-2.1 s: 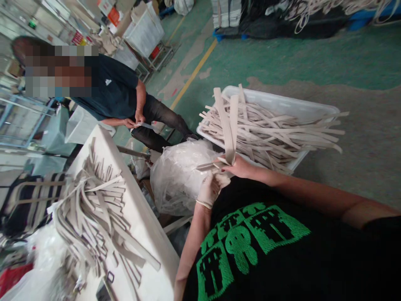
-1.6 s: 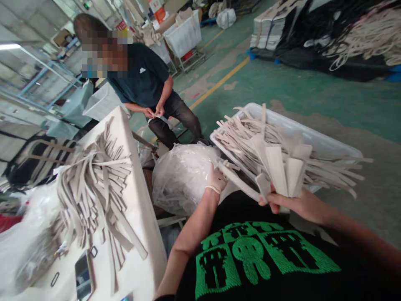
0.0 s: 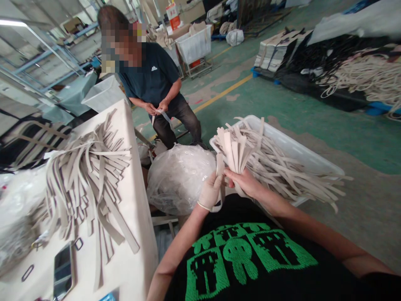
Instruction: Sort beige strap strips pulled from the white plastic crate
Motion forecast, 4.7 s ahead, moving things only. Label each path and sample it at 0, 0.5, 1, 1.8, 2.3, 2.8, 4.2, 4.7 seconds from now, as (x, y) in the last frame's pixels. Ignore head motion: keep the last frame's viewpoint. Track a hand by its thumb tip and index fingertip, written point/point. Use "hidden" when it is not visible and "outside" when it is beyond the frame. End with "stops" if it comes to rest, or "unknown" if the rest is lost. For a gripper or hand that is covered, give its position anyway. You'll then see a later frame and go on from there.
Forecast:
bunch of beige strap strips: (235, 159) (241, 154) (304, 142) (353, 105) (269, 148) (204, 180) (215, 176) (215, 175)
left hand: (223, 174)/(225, 170) (236, 180)/(239, 176) (230, 186)/(230, 177) (201, 188)/(199, 182) (189, 173)/(192, 161) (193, 179)/(200, 174) unknown
right hand: (222, 170)/(225, 174) (231, 171)/(231, 170) (276, 156)/(277, 157) (311, 124)/(306, 122) unknown

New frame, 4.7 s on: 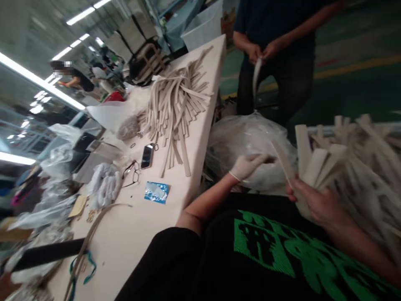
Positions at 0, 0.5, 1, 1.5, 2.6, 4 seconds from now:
bunch of beige strap strips: (311, 171) (328, 182) (323, 167) (308, 158) (303, 139) (325, 175)
left hand: (268, 155)/(273, 160) (246, 167)/(244, 165) (256, 153)/(258, 156) (272, 155)/(271, 156) (285, 172)/(276, 172) (276, 149)/(276, 156)
right hand: (286, 178)/(292, 182) (305, 181)/(301, 187) (305, 170)/(297, 171) (291, 178)/(287, 174) (284, 149)/(279, 150) (296, 185)/(298, 193)

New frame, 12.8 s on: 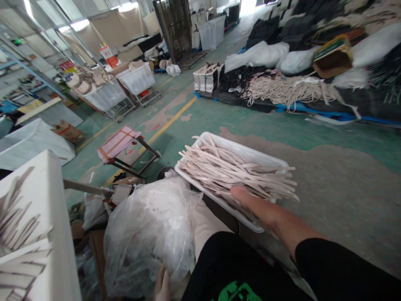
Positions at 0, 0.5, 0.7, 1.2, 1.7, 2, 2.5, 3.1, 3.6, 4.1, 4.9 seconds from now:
bunch of beige strap strips: hidden hidden (264, 209) (259, 201) (185, 218) (183, 244) (185, 243) (181, 233) (183, 231) (189, 213) (187, 214)
left hand: (165, 270)/(166, 267) (164, 271)/(168, 267) (164, 270)/(169, 266) (162, 269)/(166, 262) (170, 244)/(174, 228) (153, 252)/(165, 243) (157, 241)/(166, 241) (164, 241)/(170, 239) (147, 233)/(154, 230) unknown
right hand: (227, 195)/(229, 191) (231, 192)/(234, 191) (242, 186)/(243, 188) (236, 189)/(240, 189) (180, 231)/(187, 246) (170, 262)/(177, 260) (170, 261)/(175, 259) (172, 245)/(183, 255) (174, 244)/(184, 244) (183, 224)/(189, 224) (184, 223)/(189, 227)

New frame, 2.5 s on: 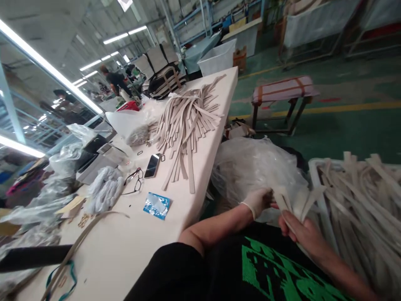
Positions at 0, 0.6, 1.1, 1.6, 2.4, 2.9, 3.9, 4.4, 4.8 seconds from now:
bunch of beige strap strips: (296, 212) (303, 205) (302, 206) (311, 204) (303, 202) (293, 195) (293, 199) (312, 198) (308, 200)
left hand: (274, 184)/(271, 191) (283, 191)/(282, 195) (269, 172)/(270, 176) unknown
right hand: (280, 204)/(268, 206) (289, 201)/(280, 214) (284, 201)/(285, 210) (296, 202)/(294, 207) (291, 201)/(289, 208) (284, 194)/(273, 195) (287, 198)/(278, 201) (295, 198)/(290, 199) (284, 199)/(283, 199)

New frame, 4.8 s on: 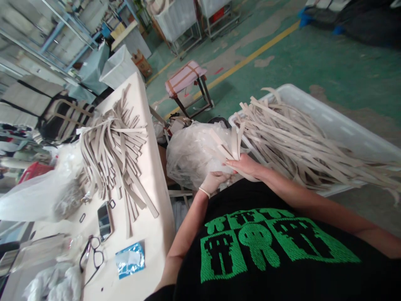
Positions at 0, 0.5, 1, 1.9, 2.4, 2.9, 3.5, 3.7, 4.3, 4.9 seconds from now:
bunch of beige strap strips: (235, 154) (249, 147) (253, 163) (240, 161) (238, 158) (240, 157) (247, 160) (250, 167) (248, 159) (254, 171)
right hand: (224, 164)/(224, 164) (241, 153)/(239, 161) (239, 175)/(243, 184) (230, 170)/(236, 180) unknown

